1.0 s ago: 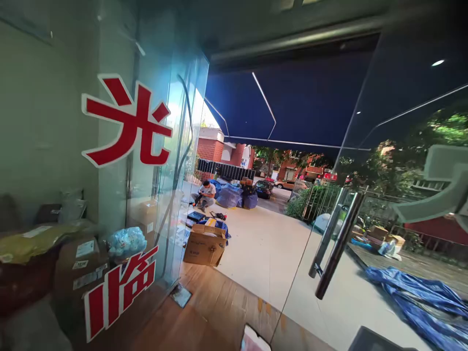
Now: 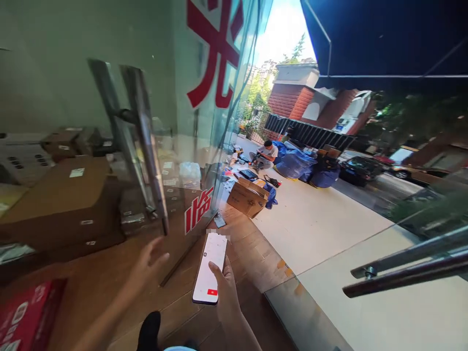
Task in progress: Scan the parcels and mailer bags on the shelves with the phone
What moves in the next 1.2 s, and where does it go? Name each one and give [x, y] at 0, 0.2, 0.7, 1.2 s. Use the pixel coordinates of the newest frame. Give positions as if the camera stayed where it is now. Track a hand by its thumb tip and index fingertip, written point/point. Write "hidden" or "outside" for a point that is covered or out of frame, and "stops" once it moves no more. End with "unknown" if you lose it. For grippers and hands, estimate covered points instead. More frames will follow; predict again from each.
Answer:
smartphone: [211, 266] [174, 290] hidden hidden
left hand: [170, 250]/[163, 238] [148, 293]/[167, 278] unknown
right hand: [209, 260]/[212, 250] [178, 283]/[180, 267] unknown

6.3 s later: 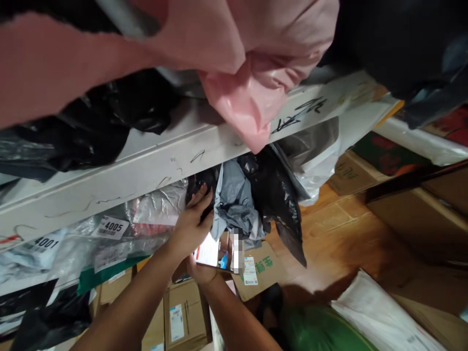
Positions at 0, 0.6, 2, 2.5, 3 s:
smartphone: [212, 251] [229, 221] [224, 257] [192, 185] [191, 196]
silvery white plastic mailer bag: [157, 210] [170, 208] hidden hidden [161, 227]
left hand: [212, 208]/[214, 189] [176, 176]/[174, 166] unknown
right hand: [183, 251]/[192, 226] [200, 218]/[209, 213] [193, 256]/[199, 244] [169, 190]/[180, 180] [170, 203]/[182, 190]

